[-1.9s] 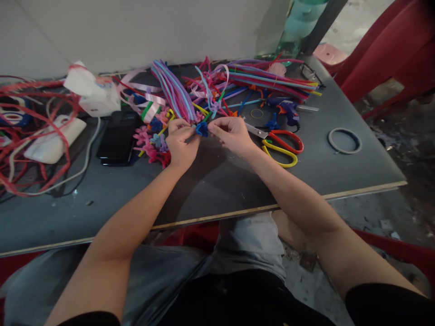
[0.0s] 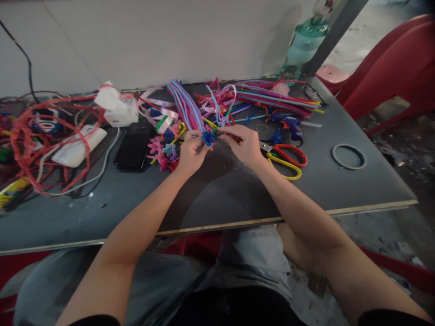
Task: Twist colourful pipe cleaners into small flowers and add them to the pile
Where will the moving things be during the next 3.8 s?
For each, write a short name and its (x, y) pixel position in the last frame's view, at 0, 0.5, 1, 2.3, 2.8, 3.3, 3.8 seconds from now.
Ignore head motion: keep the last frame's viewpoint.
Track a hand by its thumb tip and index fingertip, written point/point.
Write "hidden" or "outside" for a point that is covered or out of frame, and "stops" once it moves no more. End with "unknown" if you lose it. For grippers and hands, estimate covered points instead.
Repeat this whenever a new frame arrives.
blue pipe cleaner flower: (209, 138) (212, 141) (213, 143) (216, 148) (216, 141) (212, 141) (209, 137)
left hand: (212, 140)/(211, 149) (210, 142)/(208, 152) (212, 145)/(209, 154) (214, 145)/(220, 142) (214, 143)/(213, 142) (212, 140)/(213, 147) (211, 139)/(211, 149)
right hand: (220, 136)/(214, 132) (216, 140)/(212, 138) (216, 141)/(214, 142) (215, 142)/(217, 150) (215, 135)/(220, 142) (214, 139)/(220, 143) (213, 131)/(216, 143)

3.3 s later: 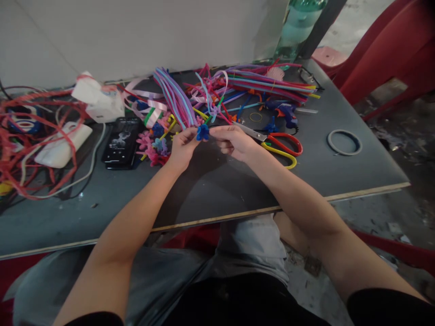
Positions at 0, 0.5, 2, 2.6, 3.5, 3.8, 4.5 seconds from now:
blue pipe cleaner flower: (203, 133) (200, 129) (209, 131) (210, 133) (210, 131) (211, 131) (207, 135)
right hand: (205, 131)/(211, 135) (203, 122)/(207, 134) (203, 129)/(206, 132) (206, 131)/(208, 134) (204, 128)/(207, 131) (210, 131)/(208, 132) (203, 134)/(208, 136)

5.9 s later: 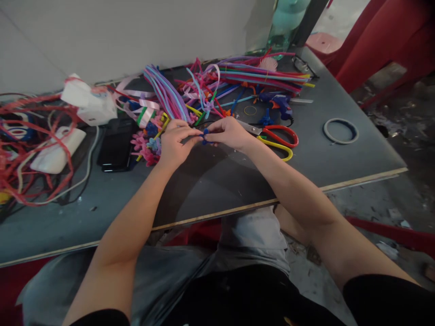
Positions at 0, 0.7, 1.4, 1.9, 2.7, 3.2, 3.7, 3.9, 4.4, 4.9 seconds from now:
blue pipe cleaner flower: (205, 137) (202, 130) (201, 126) (200, 129) (198, 127) (199, 129) (198, 130) (198, 128) (199, 134) (196, 128)
left hand: (203, 135)/(201, 133) (201, 129)/(199, 126) (197, 125)/(196, 128) (199, 131)/(198, 130) (197, 124)/(195, 128) (201, 127)/(197, 138) (200, 128)/(196, 137) (199, 126)/(194, 137) (201, 134)/(195, 140) (196, 130)/(194, 137)
right hand: (201, 139)/(203, 139) (200, 126)/(202, 127) (200, 125)/(199, 123) (196, 128)/(199, 127) (199, 123)/(203, 128) (198, 126)/(203, 134) (194, 122)/(204, 134) (198, 122)/(200, 126) (199, 134)/(198, 133) (201, 129)/(201, 129)

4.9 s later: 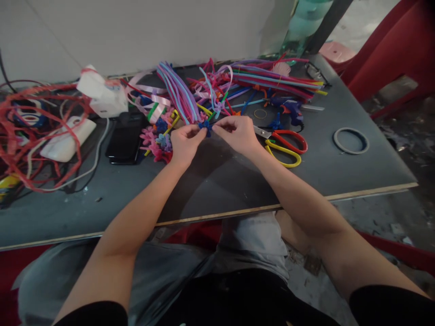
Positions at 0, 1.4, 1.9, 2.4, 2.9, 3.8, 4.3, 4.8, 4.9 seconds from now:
left hand: (206, 129)/(204, 135) (205, 130)/(200, 139) (207, 130)/(203, 137) (206, 133)/(203, 139) (205, 128)/(201, 138) (196, 133)/(204, 119) (205, 129)/(205, 125) (204, 128)/(204, 130) (204, 127)/(204, 129)
right hand: (211, 128)/(212, 129) (210, 134)/(209, 139) (209, 136)/(204, 135) (208, 134)/(205, 130) (211, 135)/(205, 125) (214, 137)/(208, 135) (221, 136)/(208, 134) (215, 134)/(207, 134) (214, 130)/(207, 130)

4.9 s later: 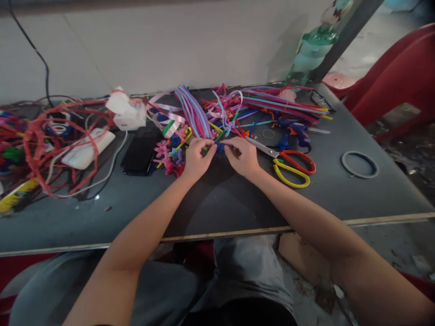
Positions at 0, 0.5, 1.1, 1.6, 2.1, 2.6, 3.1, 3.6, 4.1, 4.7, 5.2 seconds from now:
left hand: (216, 144)/(215, 145) (218, 147)/(219, 145) (220, 148)/(220, 137) (218, 145)/(218, 147) (218, 147)/(220, 147) (220, 145)/(218, 144) (221, 148)/(219, 146) (222, 147)/(219, 140) (221, 144)/(220, 151) (217, 147)/(220, 148) (221, 146)/(221, 145)

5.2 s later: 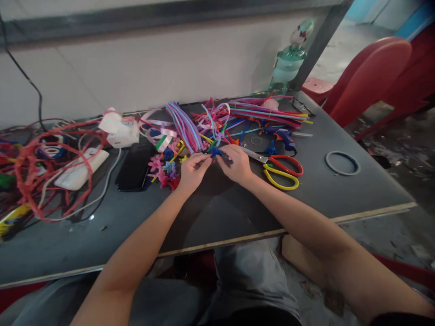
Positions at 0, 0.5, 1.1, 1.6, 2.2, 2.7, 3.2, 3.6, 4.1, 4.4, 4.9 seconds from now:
blue pipe cleaner flower: (215, 152) (211, 149) (215, 156) (270, 118) (216, 158) (214, 159) (209, 158) (214, 162) (209, 156) (210, 158) (206, 153)
left hand: (212, 159)/(213, 157) (208, 154)/(208, 154) (214, 159)/(212, 158) (203, 154)/(196, 141) (215, 163)/(214, 149) (214, 160)/(212, 162) (213, 158)/(211, 156) (213, 159)/(212, 160) (211, 156)/(207, 158) stops
right hand: (217, 155)/(214, 154) (219, 153)/(219, 147) (210, 162)/(214, 161) (261, 121)/(253, 124) (220, 158)/(214, 158) (218, 161)/(214, 164) stops

